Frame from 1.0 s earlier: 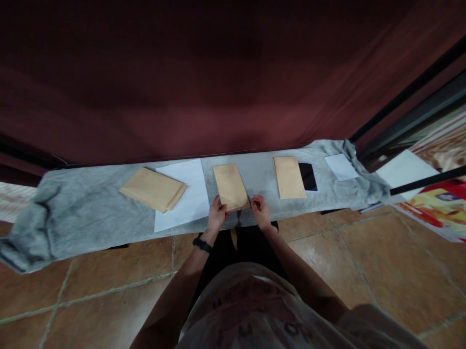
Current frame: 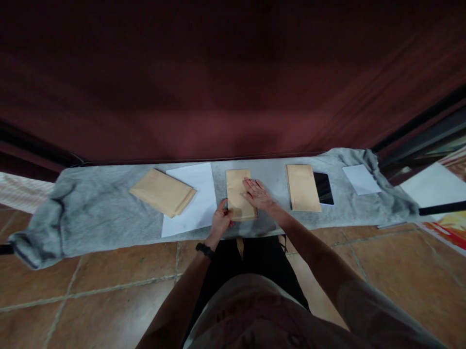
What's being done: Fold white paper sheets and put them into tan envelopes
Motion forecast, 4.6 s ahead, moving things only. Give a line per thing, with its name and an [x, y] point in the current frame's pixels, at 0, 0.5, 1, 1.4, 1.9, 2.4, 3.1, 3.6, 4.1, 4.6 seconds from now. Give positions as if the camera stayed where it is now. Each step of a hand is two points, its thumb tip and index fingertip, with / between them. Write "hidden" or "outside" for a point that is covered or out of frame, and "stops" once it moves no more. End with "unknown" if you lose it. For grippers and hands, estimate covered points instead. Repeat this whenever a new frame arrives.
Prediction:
left hand: [232, 211]/[227, 200] [233, 211]/[226, 200] [232, 212]/[227, 200] [231, 213]/[228, 200] [230, 213]/[226, 200] [231, 213]/[226, 201] [231, 213]/[232, 205] [231, 214]/[234, 207] [235, 217]/[235, 209] [240, 223]/[243, 210]
right hand: [245, 195]/[242, 183] [240, 188]/[239, 176] [240, 202]/[240, 190] [239, 220]/[237, 207] [233, 204]/[230, 195] [230, 192]/[228, 182] [241, 200]/[237, 191] [244, 192]/[244, 182] [247, 209]/[245, 196] [247, 219]/[244, 205]

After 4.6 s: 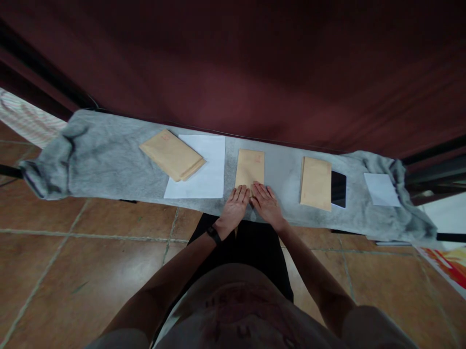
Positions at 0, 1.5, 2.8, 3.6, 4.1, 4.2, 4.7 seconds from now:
left hand: [244, 202]/[249, 191] [265, 180]/[264, 166] [265, 186]/[265, 173] [258, 197]/[264, 186] [257, 209]/[261, 195] [256, 211]/[260, 196] [253, 211]/[257, 199]
right hand: [252, 200]/[251, 186] [262, 198]/[256, 198] [262, 198]/[256, 198] [264, 198]/[258, 200] [264, 198]/[258, 200] [264, 198]/[258, 199] [257, 191]/[255, 180]

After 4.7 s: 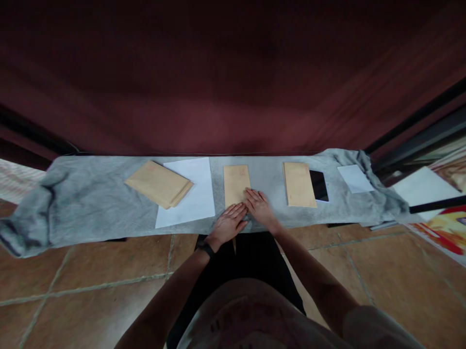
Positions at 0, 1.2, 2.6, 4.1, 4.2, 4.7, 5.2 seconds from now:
left hand: [246, 223]/[248, 210] [246, 223]/[249, 211] [245, 213]/[247, 208] [243, 196]/[236, 184] [242, 198]/[235, 185] [238, 209]/[238, 197] [240, 213]/[242, 204]
right hand: [246, 202]/[243, 193] [243, 188]/[244, 178] [246, 220]/[242, 209] [250, 220]/[243, 213] [250, 220]/[243, 213] [250, 216]/[244, 212] [246, 204]/[242, 193]

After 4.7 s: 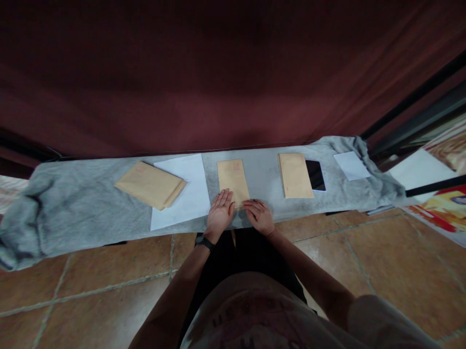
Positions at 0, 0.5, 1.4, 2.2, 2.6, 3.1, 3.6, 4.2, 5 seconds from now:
left hand: [234, 205]/[233, 193] [236, 209]/[238, 200] [235, 208]/[236, 197] [235, 207]/[235, 197] [235, 207]/[235, 196] [235, 207]/[235, 195] [233, 203]/[235, 197] [241, 182]/[239, 172] [240, 194]/[241, 182]
right hand: [247, 211]/[241, 208] [243, 199]/[237, 188] [242, 199]/[238, 188] [244, 199]/[239, 189] [243, 198]/[238, 188] [239, 181]/[238, 171] [240, 192]/[237, 181] [242, 199]/[239, 190] [249, 197]/[241, 193]

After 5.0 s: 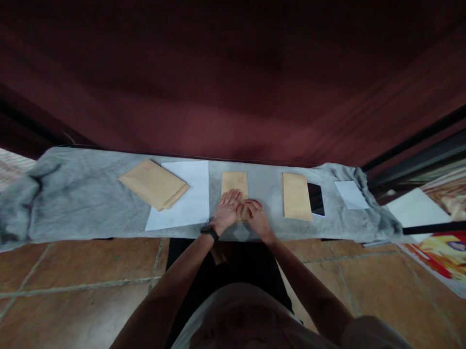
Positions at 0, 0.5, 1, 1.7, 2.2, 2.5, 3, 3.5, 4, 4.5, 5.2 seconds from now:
left hand: [241, 206]/[243, 195] [240, 231]/[240, 215] [233, 227]/[237, 222] [235, 225]/[238, 213] [232, 229]/[235, 216] [237, 221]/[239, 213] [247, 196]/[247, 186] [248, 194]/[248, 183] [245, 212]/[249, 200] [243, 226]/[247, 213] [236, 222]/[241, 213]
right hand: [249, 210]/[241, 205] [249, 211]/[242, 205] [248, 219]/[242, 209] [249, 222]/[242, 212] [250, 225]/[243, 216] [250, 228]/[243, 219] [250, 229]/[242, 219] [250, 230]/[242, 219] [250, 229]/[242, 220] [250, 229]/[243, 220] [248, 223]/[243, 219]

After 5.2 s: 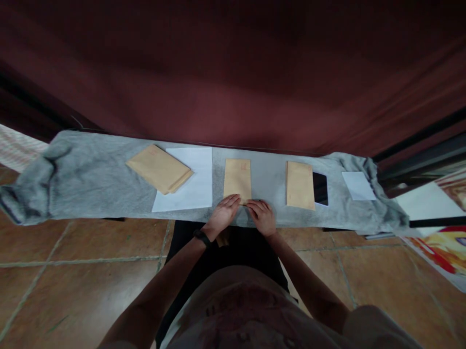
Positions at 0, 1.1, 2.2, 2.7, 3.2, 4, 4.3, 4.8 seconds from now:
left hand: [237, 208]/[242, 200] [232, 209]/[239, 203] [252, 206]/[249, 193] [252, 184]/[250, 172] [249, 180]/[248, 170] [241, 216]/[242, 201] [238, 217]/[239, 203] [239, 216]/[237, 202]
right hand: [249, 209]/[244, 206] [237, 215]/[236, 204] [246, 216]/[245, 204] [245, 215]/[244, 202] [244, 216]/[242, 203] [245, 214]/[242, 203] [234, 209]/[231, 198] [233, 199]/[234, 187]

